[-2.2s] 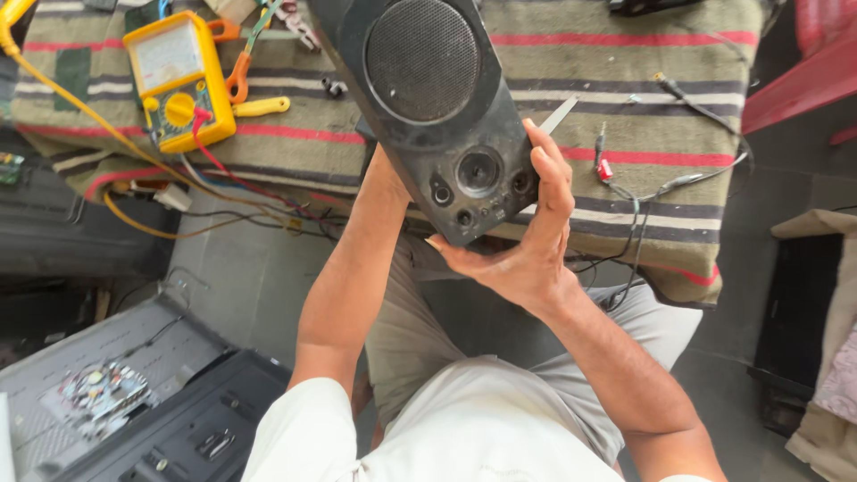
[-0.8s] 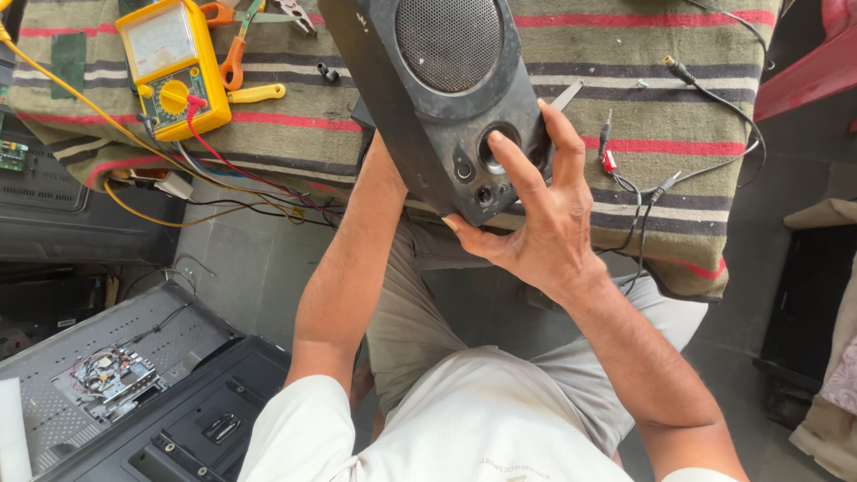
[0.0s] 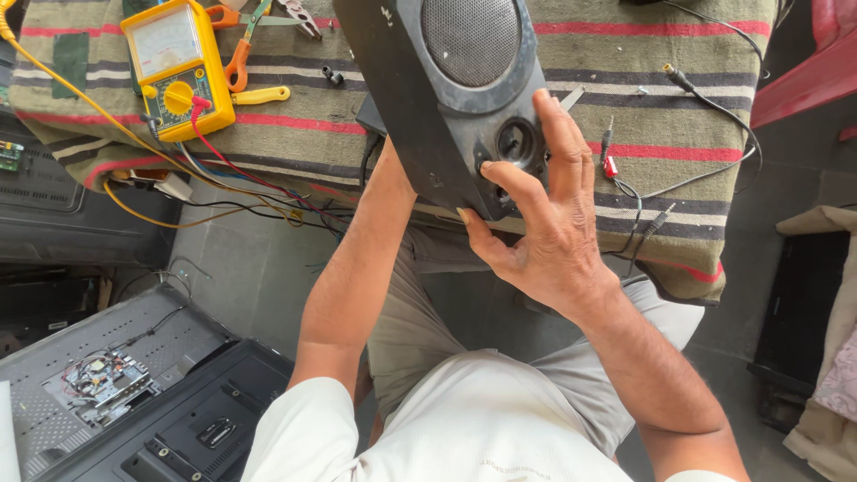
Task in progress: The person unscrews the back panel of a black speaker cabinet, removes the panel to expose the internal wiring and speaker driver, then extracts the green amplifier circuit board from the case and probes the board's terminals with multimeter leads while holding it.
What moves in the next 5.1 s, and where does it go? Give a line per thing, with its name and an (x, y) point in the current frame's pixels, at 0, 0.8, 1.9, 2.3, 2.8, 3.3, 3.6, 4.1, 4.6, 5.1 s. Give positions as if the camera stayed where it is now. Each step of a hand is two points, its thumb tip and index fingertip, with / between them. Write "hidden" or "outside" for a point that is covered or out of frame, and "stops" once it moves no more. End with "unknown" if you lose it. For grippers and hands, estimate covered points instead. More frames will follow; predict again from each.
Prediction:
black speaker cabinet: (449, 91) (450, 89) (446, 79) (451, 73) (536, 40) (495, 54) (515, 64) (604, 57) (614, 60) (614, 66)
green amplifier circuit board: hidden hidden hidden hidden (547, 91) (519, 94) (534, 86) (579, 58) (594, 65) (590, 68)
right hand: (471, 212)/(489, 168) (460, 214)/(532, 188) (473, 206)/(570, 134) (492, 185)/(573, 118) (628, 98)/(534, 96) (564, 112)/(578, 79) (571, 108)/(564, 97) (564, 131)/(602, 90) (580, 122)/(567, 126) (575, 125)/(565, 124)

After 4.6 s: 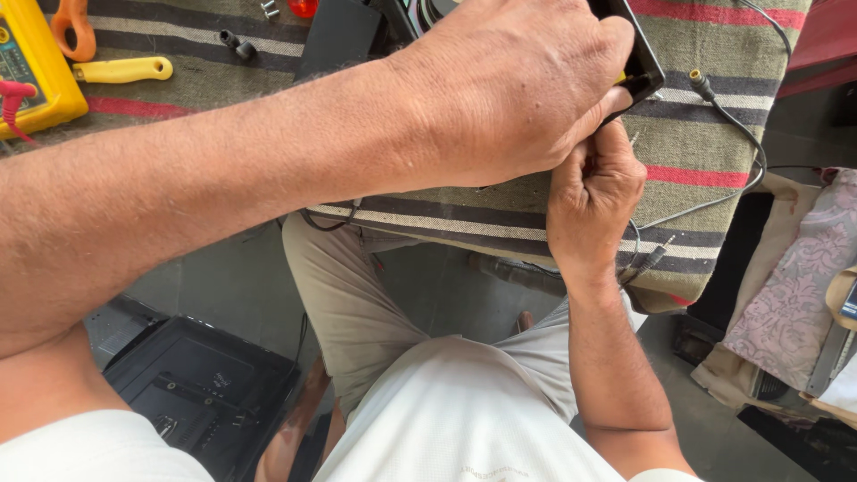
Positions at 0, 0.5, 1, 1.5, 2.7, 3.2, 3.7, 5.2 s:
black speaker cabinet: (636, 60) (634, 68) (633, 88) (556, 51) (528, 62) (515, 54) (504, 46) outside
green amplifier circuit board: (620, 78) (613, 80) (591, 95) (572, 109) (573, 125) (543, 107) (516, 90) outside
orange-handled screwdriver: (303, 7) (303, 7) (303, 7) (303, 7) hidden hidden outside (830, 51)
left hand: (620, 101)/(581, 72) (618, 101)/(577, 78) (623, 79)/(568, 70) (249, 107)/(243, 74) outside unknown
right hand: (578, 130)/(562, 134) (573, 134)/(560, 130) (582, 132)/(573, 111) (586, 138)/(573, 173) (667, 135)/(779, 105) (697, 140)/outside outside (769, 38)/outside

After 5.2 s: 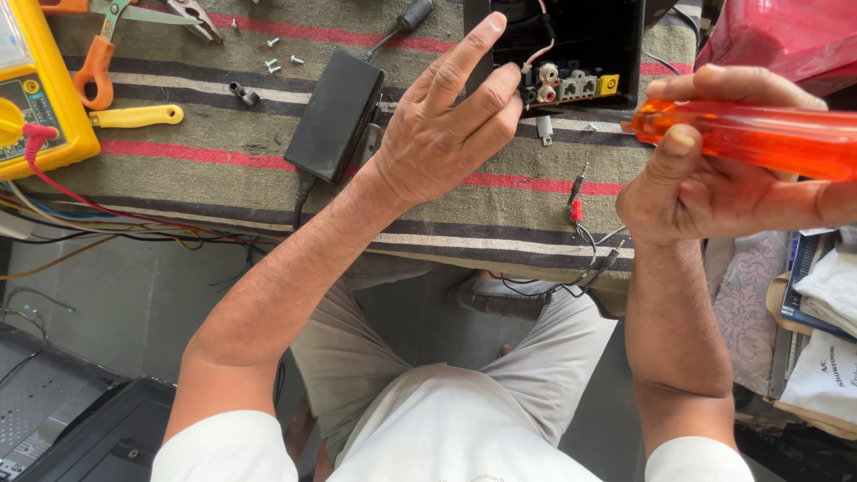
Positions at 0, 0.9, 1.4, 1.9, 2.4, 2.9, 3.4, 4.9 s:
black speaker cabinet: (560, 43) (564, 41) (561, 36) (561, 26) (556, 29) outside (554, 19) (570, 143)
green amplifier circuit board: (569, 88) (570, 81) (570, 74) (571, 69) (567, 57) (554, 27) (572, 75) (576, 181)
orange-handled screwdriver: (723, 134) (710, 126) (661, 136) (644, 123) (632, 132) outside (642, 112) (597, 266)
left hand: (504, 96)/(507, 105) (498, 88)/(505, 94) (499, 87)/(505, 88) (498, 84)/(507, 84) (498, 80)/(504, 78) (510, 38)/(504, 17) (502, 90)/(510, 86) (497, 187)/(516, 187)
right hand: (677, 131)/outside (665, 122)/outside (629, 136)/(796, 151) (696, 197)/(759, 115) (774, 187)/(737, 123) outside (852, 156)/(723, 111) (615, 370)/(642, 371)

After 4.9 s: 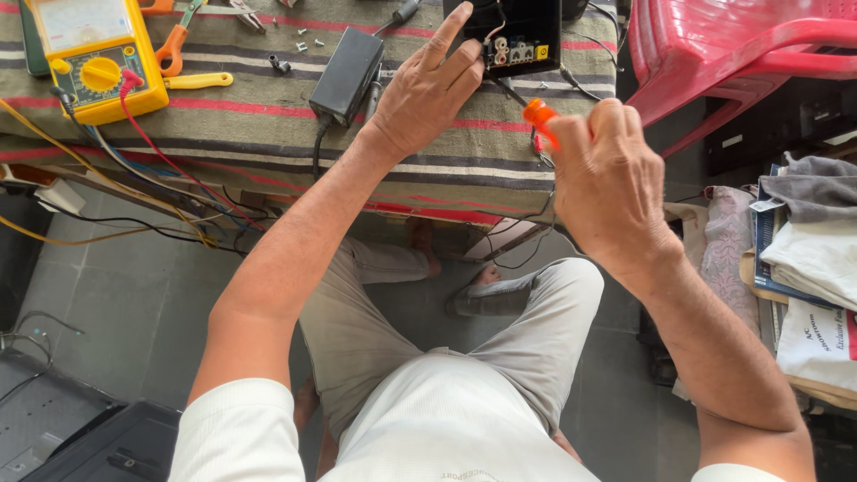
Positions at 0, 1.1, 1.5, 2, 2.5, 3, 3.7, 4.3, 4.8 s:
black speaker cabinet: (509, 29) (509, 23) (508, 23) (508, 27) (507, 27) (507, 28) (504, 22) outside outside
green amplifier circuit board: (517, 55) (516, 47) (516, 50) (516, 53) (514, 52) (513, 55) (511, 43) (498, 18) outside
orange-handled screwdriver: (540, 115) (546, 101) (543, 106) (543, 111) (542, 109) (542, 115) (575, 127) (603, 122) (605, 117)
left hand: (465, 73)/(477, 63) (463, 68)/(476, 58) (463, 68)/(476, 60) (465, 70)/(476, 61) (464, 69)/(475, 61) (464, 71)/(475, 62) (464, 71)/(489, 59) (480, 56)/(484, 48) (454, 17)/(457, 3)
right hand: (548, 143)/(561, 124) (542, 144)/(581, 102) (547, 133)/(572, 110) (548, 142)/(577, 110) (560, 145)/(565, 115) (543, 149)/(576, 112) (598, 161)/(603, 148) (631, 154)/(654, 149) (659, 154)/(685, 133)

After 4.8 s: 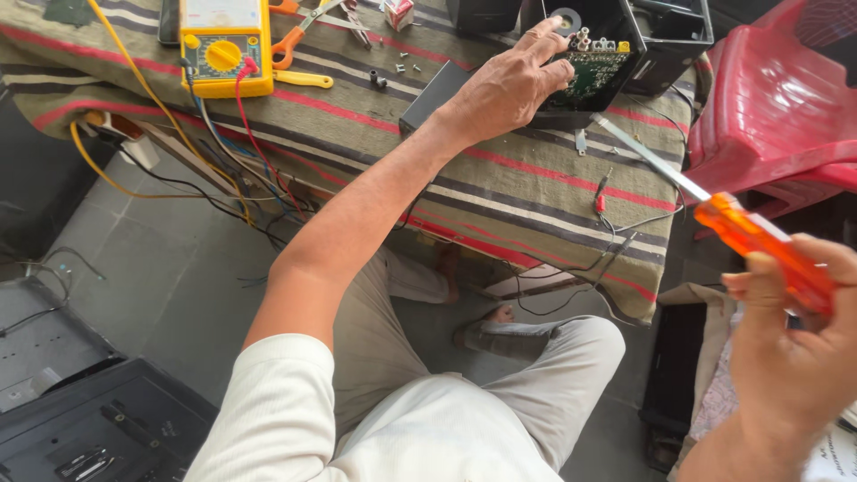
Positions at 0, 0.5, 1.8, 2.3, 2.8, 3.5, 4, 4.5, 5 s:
black speaker cabinet: (587, 56) (589, 60) (591, 85) (586, 75) (604, 71) (590, 40) stops
green amplifier circuit board: (589, 70) (593, 66) (583, 86) (593, 57) (556, 25) (484, 102) (510, 108) (499, 81) (501, 5)
orange-handled screwdriver: (730, 221) (541, 191) (486, 167) stops
right hand: (755, 259)/(786, 246) (544, 222)/(556, 211) (528, 104)/(632, 86) (530, 105)/(625, 92) (534, 104)/(634, 92) (564, 149)/(572, 124) (519, 166)/(531, 140) (510, 149)/(521, 120) (519, 105)/(517, 84)

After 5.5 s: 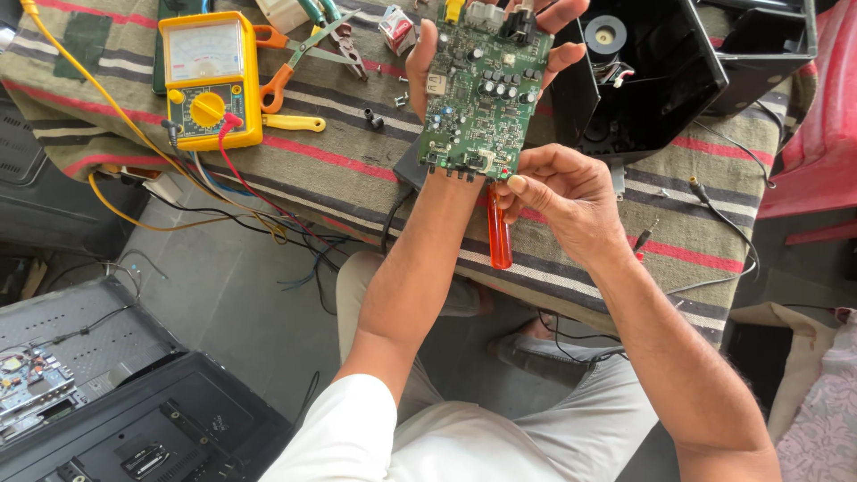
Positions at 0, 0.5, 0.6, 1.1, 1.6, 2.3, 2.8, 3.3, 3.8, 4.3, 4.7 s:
green amplifier circuit board: (482, 94) (487, 96) (487, 97) (490, 101) (500, 102) (477, 140) (417, 187) (410, 200) (420, 204) (518, 276) (565, 262)
left hand: (419, 27)/outside (411, 29)/outside (411, 30)/outside (420, 46)/outside (427, 37)/outside (380, 82)/(498, 4) (305, 176)/(397, 84) (299, 206)/(386, 96) (332, 251)/(381, 129) (437, 339)/(472, 253) (502, 272)/(525, 225)
right hand: (519, 181)/(511, 168) (527, 179)/(525, 168) (527, 180)/(524, 169) (526, 175)/(527, 173) (544, 162)/(543, 168) (540, 171)/(534, 175) (496, 211)/(482, 205) (481, 223)/(460, 211) (499, 222)/(470, 186) (563, 280)/(563, 232) (618, 234)/(606, 197)

